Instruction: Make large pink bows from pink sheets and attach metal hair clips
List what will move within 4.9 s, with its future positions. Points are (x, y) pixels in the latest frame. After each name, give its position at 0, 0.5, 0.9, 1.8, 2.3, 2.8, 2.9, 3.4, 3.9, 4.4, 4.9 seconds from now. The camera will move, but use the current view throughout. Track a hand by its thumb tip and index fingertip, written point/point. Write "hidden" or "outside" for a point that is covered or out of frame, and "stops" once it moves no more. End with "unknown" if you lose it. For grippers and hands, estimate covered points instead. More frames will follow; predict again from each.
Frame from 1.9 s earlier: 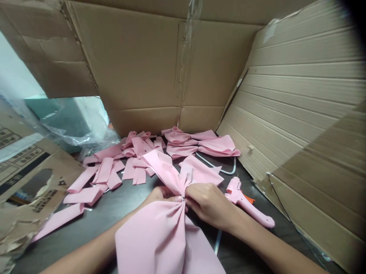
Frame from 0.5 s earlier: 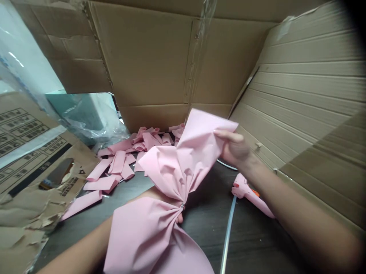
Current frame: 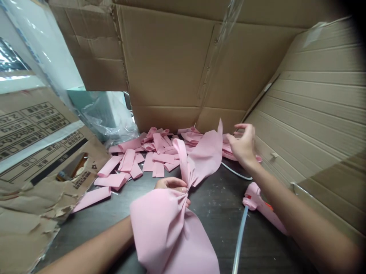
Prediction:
large pink bow with metal clip: (186, 193) (189, 196) (188, 195) (186, 187) (191, 192) (188, 185) (191, 187) (198, 194) (197, 199) (196, 197) (193, 194)
small folded pink strip: (164, 158) (164, 158) (163, 143) (206, 190) (202, 198) (202, 187) (203, 188) (208, 193) (207, 196) (206, 198) (203, 195)
left hand: (188, 193)/(185, 185) (193, 198)/(193, 191) (194, 199)/(193, 188) (189, 187)/(188, 178) (195, 193)/(193, 181) (191, 187)/(188, 175) (195, 190)/(192, 178) (202, 200)/(201, 187) (203, 207)/(203, 192) (200, 205)/(200, 191) (199, 200)/(200, 184)
right hand: (225, 137)/(231, 130) (165, 162)/(164, 160) (164, 148)/(163, 149) (205, 191)/(204, 188) (198, 190)/(201, 187) (202, 190)/(206, 184) (201, 192)/(205, 186) (199, 196)/(207, 192) (199, 202)/(202, 196) (200, 195)/(209, 193) (198, 193)/(202, 193)

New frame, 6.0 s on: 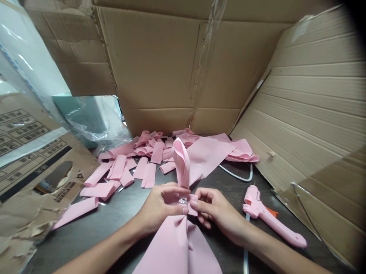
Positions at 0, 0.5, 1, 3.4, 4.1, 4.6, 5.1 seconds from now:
large pink bow with metal clip: (184, 202) (184, 203) (185, 202) (145, 127) (164, 163) (173, 182) (177, 192)
small folded pink strip: (192, 205) (193, 207) (193, 206) (212, 173) (206, 177) (204, 196) (201, 198)
left hand: (192, 212)/(191, 194) (192, 214)/(192, 195) (193, 213)/(192, 195) (154, 135)/(149, 142) unknown
right hand: (190, 202)/(197, 206) (189, 204)/(195, 207) (190, 203)/(195, 206) (221, 173)/(229, 181) (215, 179)/(224, 182) (213, 190)/(221, 194) (206, 194)/(213, 198)

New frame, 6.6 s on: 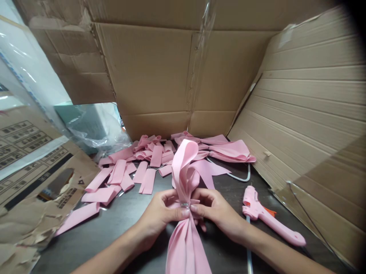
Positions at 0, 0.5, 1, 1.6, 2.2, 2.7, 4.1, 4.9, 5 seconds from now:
small folded pink strip: (193, 208) (195, 214) (193, 216) (192, 209) stops
left hand: (195, 214)/(196, 196) (198, 222)/(198, 204) (189, 206)/(193, 208) (196, 213)/(195, 201) (198, 218)/(197, 199) (193, 218)/(193, 199) (197, 225)/(196, 198) stops

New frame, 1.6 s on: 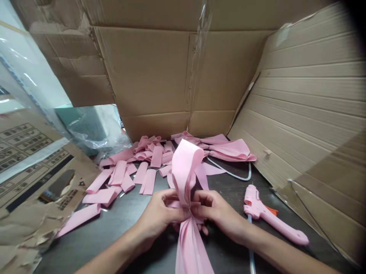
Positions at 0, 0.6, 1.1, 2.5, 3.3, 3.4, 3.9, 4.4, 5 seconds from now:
small folded pink strip: (193, 211) (193, 212) (190, 211) (194, 213) (192, 212) (192, 212) (192, 216) (190, 216) (183, 216)
left hand: (196, 214)/(195, 202) (199, 219)/(197, 200) (193, 220)/(193, 200) (198, 226)/(196, 199) (198, 227)/(194, 199) (198, 227)/(194, 200) (195, 229)/(194, 201) (191, 227)/(195, 201) (195, 228)/(199, 200)
right hand: (189, 209)/(196, 213) (188, 211)/(193, 213) (188, 211)/(191, 212) (191, 203)/(193, 205) (191, 202)/(196, 207) (191, 202)/(196, 207) (191, 203)/(196, 209) (189, 202)/(192, 211) (186, 213)/(187, 206)

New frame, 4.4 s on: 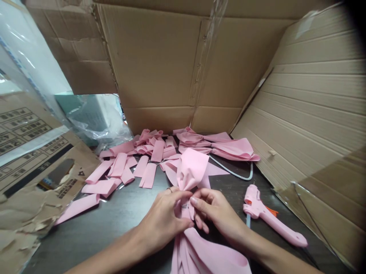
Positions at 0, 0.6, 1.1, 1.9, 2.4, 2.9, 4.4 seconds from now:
large pink bow with metal clip: (185, 206) (188, 205) (195, 200) (194, 193) (196, 198) (196, 197) (188, 195)
small folded pink strip: (189, 211) (182, 210) (183, 200) (186, 186) (187, 189) (187, 192) (189, 198)
left hand: (190, 221)/(194, 196) (194, 222)/(199, 196) (196, 217)/(185, 179) (199, 200)/(190, 197) (200, 207)/(198, 210) (196, 202)/(182, 183) (180, 201)/(191, 199)
right hand: (190, 197)/(191, 206) (186, 208)/(186, 200) (192, 205)/(189, 192) (196, 195)/(200, 201) (194, 198)/(195, 200) (198, 200)/(196, 201) (194, 198)/(191, 194)

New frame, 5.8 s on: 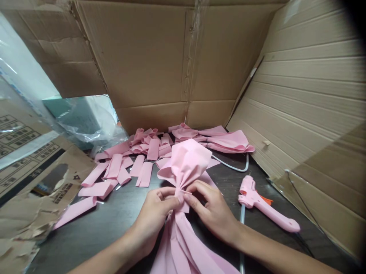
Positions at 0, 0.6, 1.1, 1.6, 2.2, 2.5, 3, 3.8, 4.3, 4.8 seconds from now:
large pink bow with metal clip: (180, 196) (180, 194) (182, 196) (182, 203) (183, 201) (181, 199) (183, 202) (178, 202) stops
left hand: (188, 199)/(190, 194) (186, 194)/(196, 194) (188, 198)/(191, 195) (188, 209)/(194, 206) (189, 206)/(197, 204) (186, 201)/(189, 197) (188, 203)/(190, 198) (183, 194)/(183, 199) (182, 193)/(182, 202) (184, 192)/(183, 204)
right hand: (185, 194)/(188, 201) (185, 190)/(192, 200) (185, 193)/(193, 200) (187, 197)/(195, 203) (188, 197)/(196, 202) (185, 195)/(194, 201) (184, 197)/(188, 199) (178, 214)/(188, 204) stops

